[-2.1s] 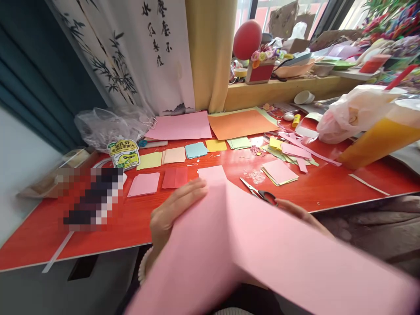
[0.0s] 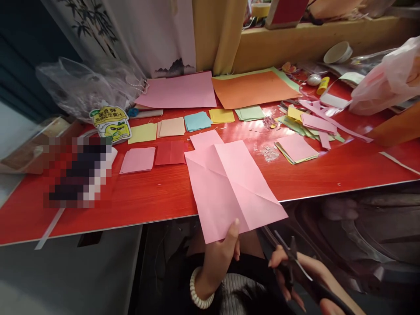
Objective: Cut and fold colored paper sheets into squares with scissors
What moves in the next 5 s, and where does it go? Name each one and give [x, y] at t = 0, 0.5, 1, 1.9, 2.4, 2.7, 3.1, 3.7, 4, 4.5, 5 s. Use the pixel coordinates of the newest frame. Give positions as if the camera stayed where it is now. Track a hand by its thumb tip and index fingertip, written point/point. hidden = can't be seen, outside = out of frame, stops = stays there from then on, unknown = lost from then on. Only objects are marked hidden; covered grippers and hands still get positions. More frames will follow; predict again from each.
black-handled scissors: [297, 264] [275, 259] [272, 255] [269, 252] [269, 252] [268, 251] [266, 250] stops
left hand: [237, 220]/[236, 256] [247, 223]/[251, 246] [249, 224]/[244, 256] [249, 224]/[253, 243] [248, 223]/[252, 241] [248, 223]/[251, 240] [248, 223]/[252, 240] [248, 224]/[252, 246] [250, 226]/[253, 252] [251, 228]/[255, 253] [253, 231]/[256, 252]
right hand: [325, 306]/[266, 266] [270, 276]/[255, 262] [266, 267]/[252, 258] [259, 266]/[254, 261] [256, 266]/[255, 264] [255, 264]/[254, 263] [253, 263]/[253, 263] [253, 261]/[253, 265] stops

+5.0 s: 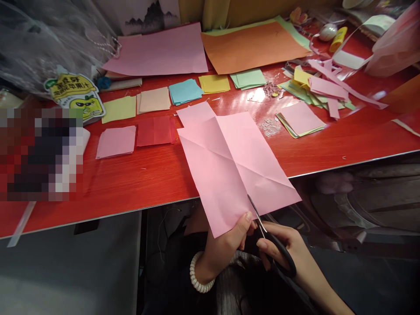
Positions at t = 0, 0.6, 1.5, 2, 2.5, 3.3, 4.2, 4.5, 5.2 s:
large creased pink paper sheet: [235, 165] [236, 166] [238, 167] [238, 169] [238, 169] [238, 172] [239, 173] [239, 174] [239, 179]
left hand: [249, 212]/[253, 233] [250, 213]/[254, 229] [252, 215]/[255, 235] [254, 217]/[263, 247] [253, 218]/[265, 250] [256, 219]/[268, 246] [255, 219]/[277, 254] [255, 219]/[277, 257] unknown
right hand: [250, 240]/[247, 247] [249, 239]/[250, 247] [248, 239]/[256, 248] [247, 239]/[264, 253] [246, 239]/[265, 256] [246, 234]/[265, 255] [245, 233]/[264, 242] [246, 233]/[262, 238] [253, 240]/[269, 246]

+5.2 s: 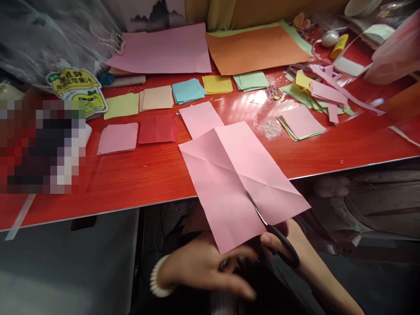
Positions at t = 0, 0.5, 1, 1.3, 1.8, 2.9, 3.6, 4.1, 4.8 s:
large creased pink paper sheet: [239, 179] [246, 177] stops
black-handled scissors: [268, 227] [282, 229] [277, 219] [274, 220] stops
right hand: [252, 239]/[267, 246] [264, 246]/[276, 245] [264, 230]/[288, 248] [264, 231]/[284, 249] [263, 229]/[284, 250] [263, 229]/[284, 255] [264, 228]/[282, 254] [262, 225]/[284, 254] [261, 224]/[282, 253]

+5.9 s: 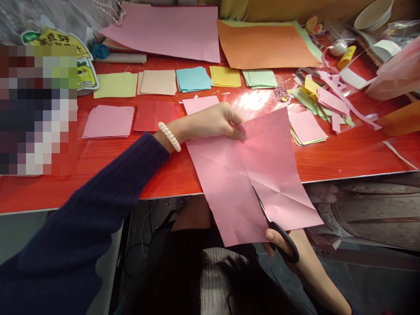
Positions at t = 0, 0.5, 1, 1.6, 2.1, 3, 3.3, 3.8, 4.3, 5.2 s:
large creased pink paper sheet: [251, 177] [252, 179] [253, 180] [254, 182] [257, 184] [258, 186] [259, 187] [259, 188] stops
left hand: [243, 140]/[245, 143] [245, 142]/[247, 145] [246, 142]/[247, 146] [247, 145]/[248, 149] [250, 145]/[248, 150] [252, 148]/[251, 152] [253, 149]/[253, 153] [253, 150]/[253, 155] [254, 151]/[250, 158] [255, 152]/[254, 158]
right hand: [260, 228]/[275, 255] [262, 227]/[274, 255] [263, 229]/[277, 258] [261, 229]/[274, 257] [265, 230]/[277, 250] [264, 229]/[256, 214] [264, 227]/[255, 212] [264, 228]/[255, 212] [263, 229]/[254, 212] [262, 224]/[251, 211]

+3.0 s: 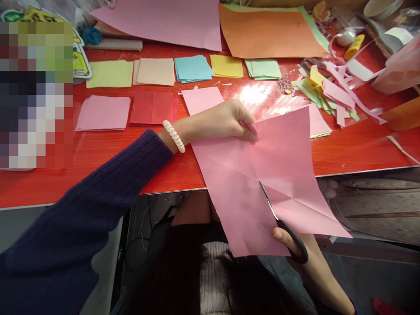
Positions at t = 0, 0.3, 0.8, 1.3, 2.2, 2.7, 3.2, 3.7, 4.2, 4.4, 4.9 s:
left hand: [255, 141]/[253, 146] [256, 142]/[256, 147] [255, 144]/[255, 149] [257, 144]/[252, 152] [259, 146]/[257, 152] [259, 147]/[257, 153] [259, 148]/[257, 153] [258, 148]/[255, 153] [261, 147]/[250, 155] stops
right hand: [265, 225]/[257, 209] [266, 222]/[256, 207] [265, 223]/[256, 207] [264, 224]/[255, 207] [264, 220]/[252, 206] [265, 221]/[252, 200] [267, 223]/[253, 199] unknown

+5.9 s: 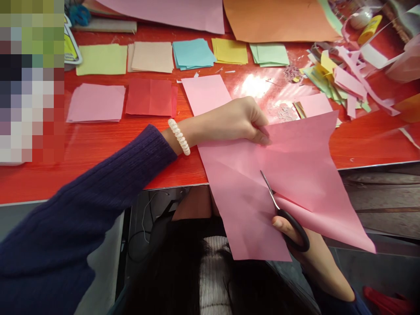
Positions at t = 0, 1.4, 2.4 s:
right hand: [266, 214]/[262, 208] [266, 212]/[253, 197] [264, 208]/[251, 188]

